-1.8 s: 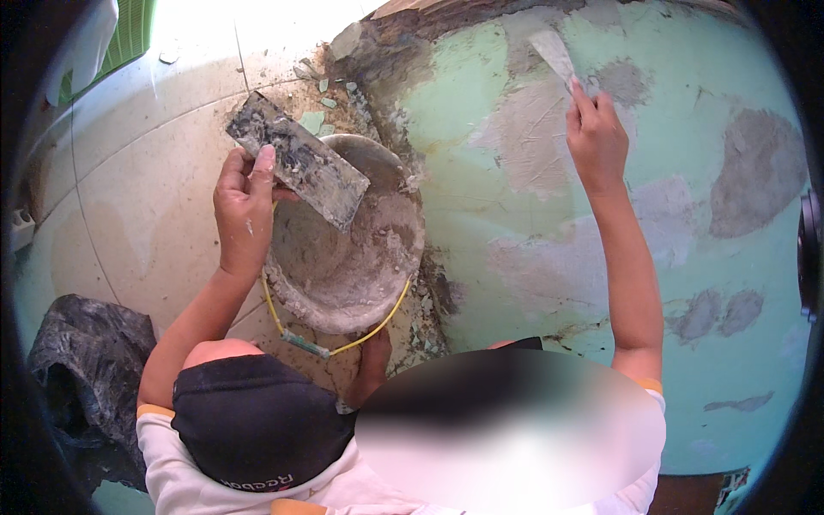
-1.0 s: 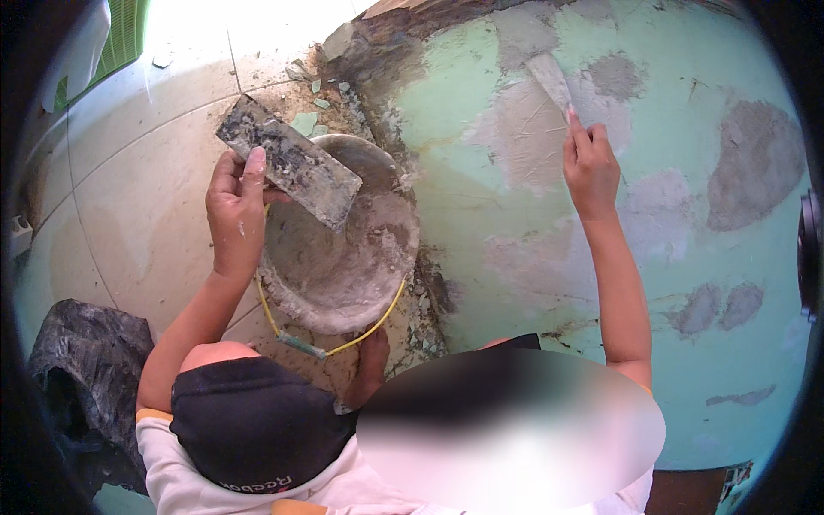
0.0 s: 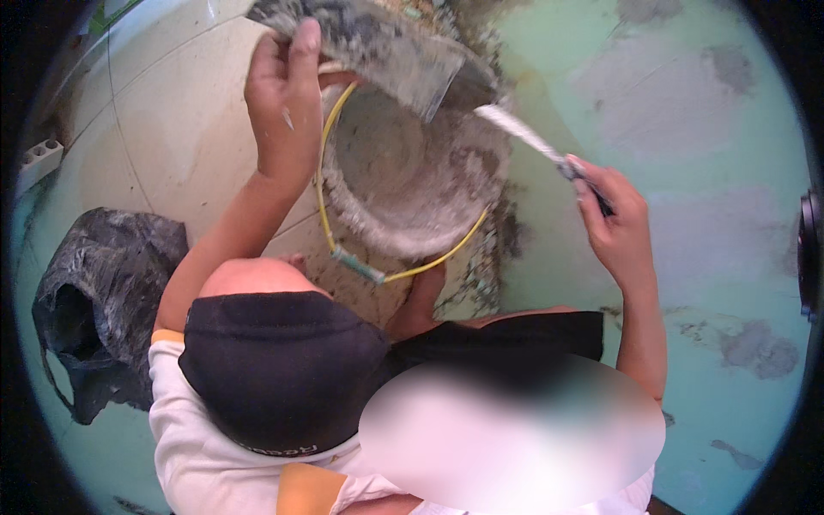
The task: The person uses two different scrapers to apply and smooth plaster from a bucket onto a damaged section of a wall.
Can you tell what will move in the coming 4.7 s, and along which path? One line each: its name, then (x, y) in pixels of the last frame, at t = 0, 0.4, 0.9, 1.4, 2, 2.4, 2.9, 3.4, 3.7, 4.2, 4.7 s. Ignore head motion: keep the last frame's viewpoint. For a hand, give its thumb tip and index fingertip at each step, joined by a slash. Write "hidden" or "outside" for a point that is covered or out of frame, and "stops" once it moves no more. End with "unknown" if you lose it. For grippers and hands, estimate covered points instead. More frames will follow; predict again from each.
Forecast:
rectangular metal trowel: (367, 46) (396, 65) (407, 79) (410, 80) (409, 79) (411, 80) (412, 83) (366, 56) (368, 47) (361, 45) (344, 16)
narrow putty knife with black handle: (543, 149) (416, 121) (409, 145) (399, 165) (428, 127) (426, 165) (424, 177) (411, 178) (392, 170) (409, 164) (565, 113)
left hand: (310, 29)/(321, 38) (319, 23)/(331, 25) (327, 22)/(335, 17) (325, 23)/(332, 14) (328, 23)/(337, 13) (328, 25)/(335, 15) (330, 28)/(336, 20) (324, 44)/(331, 39) (329, 49)/(337, 43) (318, 48)/(327, 41) (286, 30)/(298, 35)
right hand: (578, 184)/(574, 157) (421, 128)/(426, 133) (419, 153)/(421, 151) (412, 169)/(415, 167) (429, 137)/(429, 133) (430, 172)/(436, 173) (424, 181)/(432, 184) (411, 180)/(421, 185) (395, 169)/(408, 186) (438, 160)/(421, 164) (599, 148)/(584, 155)

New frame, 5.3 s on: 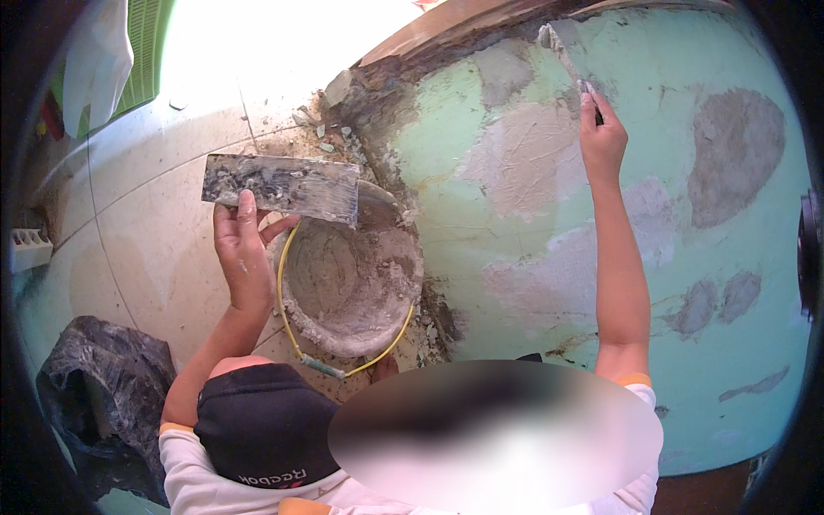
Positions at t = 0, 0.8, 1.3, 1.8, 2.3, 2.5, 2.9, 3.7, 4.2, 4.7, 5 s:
rectangular metal trowel: (281, 187) (287, 193) stops
narrow putty knife with black handle: (572, 71) (563, 61) (541, 56) (552, 49) (568, 56) (579, 65) (558, 62) (561, 94) (552, 96) (535, 99) (520, 117)
right hand: (586, 97)/(587, 89) (578, 92)/(573, 71) (557, 85)/(552, 67) (565, 79)/(563, 62) (579, 89)/(578, 71) (589, 95)/(589, 77) (570, 95)/(569, 76) (569, 132)/(568, 108) (561, 129)/(559, 109) (546, 137)/(544, 117) (533, 154)/(530, 133)

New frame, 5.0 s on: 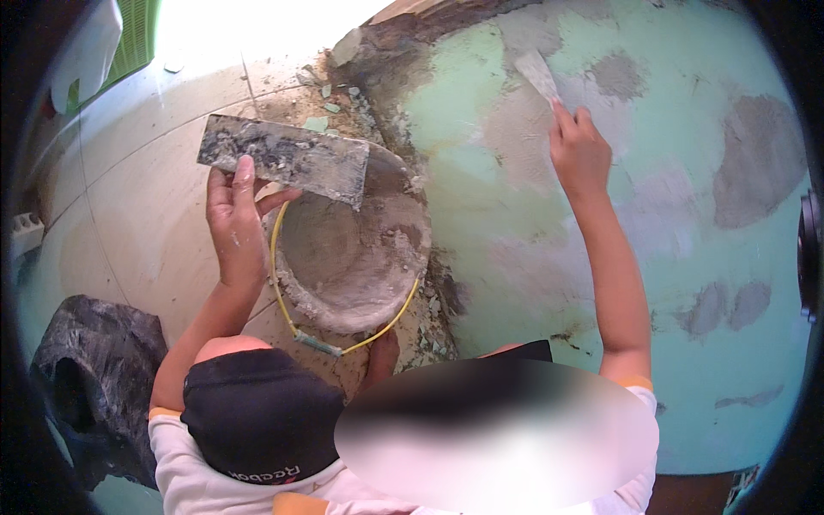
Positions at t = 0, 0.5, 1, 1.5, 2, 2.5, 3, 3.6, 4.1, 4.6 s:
rectangular metal trowel: (283, 157) (286, 159) (289, 156) (288, 161) (290, 168) (285, 167) (280, 163) (275, 161) (243, 152) (216, 150)
narrow putty knife with black handle: (546, 86) (483, 181) (379, 218) (338, 217) (363, 196) (355, 195) (337, 192) (335, 190) (324, 209) (363, 198)
left hand: (246, 160)/(255, 153) (253, 160)/(260, 153) (259, 160)/(266, 157) (259, 159)/(261, 163) (261, 152)/(264, 143) (247, 151)/(256, 145) (241, 153)/(247, 151) (237, 156)/(246, 158) (237, 157)/(236, 155) (254, 139)/(270, 148)
right hand: (558, 126)/(556, 104) (502, 209)/(501, 188) (382, 228)/(388, 230) (346, 243)/(348, 242) (369, 203)/(370, 191) (363, 200)/(363, 190) (348, 206)/(344, 194) (366, 205)/(360, 198) (338, 213)/(333, 205) (363, 204)/(372, 200)

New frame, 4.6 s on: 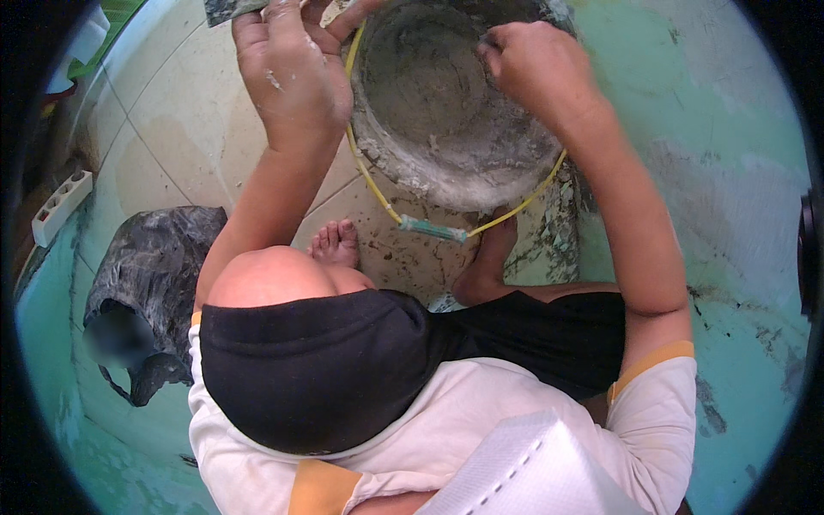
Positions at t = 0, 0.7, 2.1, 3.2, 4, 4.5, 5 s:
rectangular metal trowel: (232, 9) hidden outside outside outside outside outside
narrow putty knife with black handle: (485, 46) (471, 53) (494, 42) (471, 71) (446, 65) (496, 79) (456, 81)
right hand: (486, 53)/(499, 51) (474, 57)/(488, 60) (494, 49)/(500, 51) (477, 71)/(484, 69) (464, 71)/(470, 68) (501, 75)/(508, 69) (473, 88)/(477, 76)

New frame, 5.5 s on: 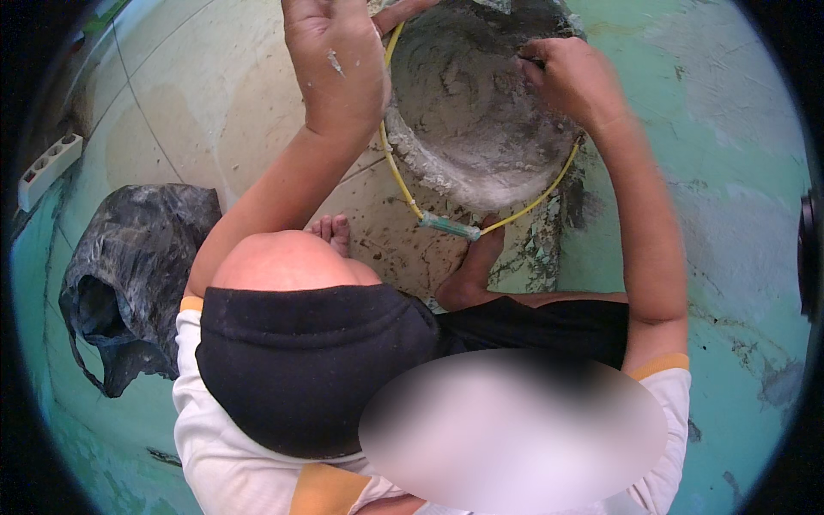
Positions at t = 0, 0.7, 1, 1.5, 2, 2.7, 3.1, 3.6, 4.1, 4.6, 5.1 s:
rectangular metal trowel: (496, 4) (487, 2) (485, 9) hidden hidden hidden outside outside outside outside outside
narrow putty knife with black handle: (520, 59) (535, 86) (534, 113) (549, 101) (561, 127) (564, 146) (539, 173) (492, 166) (480, 163) (454, 142) (494, 137)
right hand: (523, 62)/(532, 56) (545, 86)/(542, 83) (550, 111)/(551, 107) (562, 104)/(566, 102) (578, 116)/(586, 113) (588, 149)/(595, 139) (559, 172)/(572, 167) (515, 175)/(528, 180) (505, 171)/(515, 197) (454, 144)/(462, 180) (504, 145)/(515, 149)

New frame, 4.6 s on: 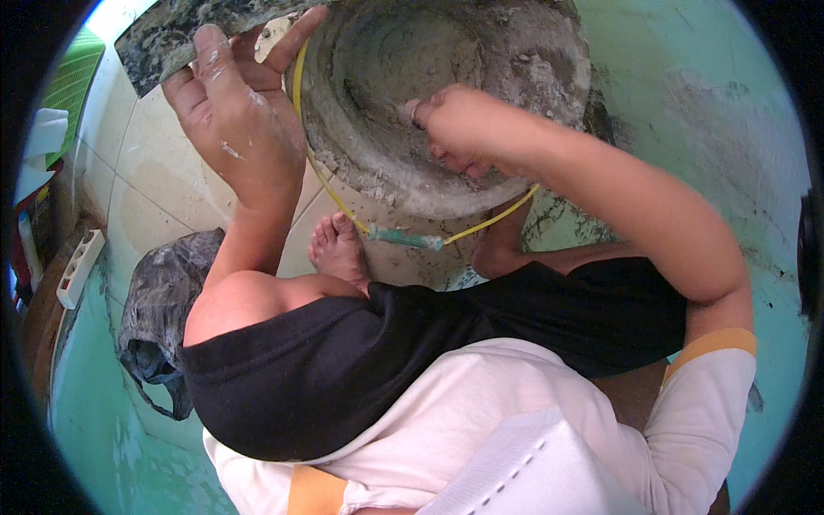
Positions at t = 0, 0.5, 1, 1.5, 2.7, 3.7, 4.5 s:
rectangular metal trowel: (193, 26) (183, 48) (277, 34) (278, 33) (324, 10) outside (314, 1)
narrow putty knife with black handle: (404, 112) (453, 89) (435, 87) (416, 85) (464, 46) (507, 57) (495, 18)
left hand: (212, 36)/(212, 39) (216, 38)/(217, 34) (238, 22)/(243, 14) (236, 22)/(246, 11) (218, 17)/(241, 3) (227, 14)/outside (220, 19)/(243, 14)
right hand: (404, 114)/(431, 149) (464, 94)/(487, 92) (455, 120)/(458, 114) (430, 102)/(440, 94) (467, 52)/(485, 49) (511, 61)/(530, 58) (506, 29)/(506, 22)

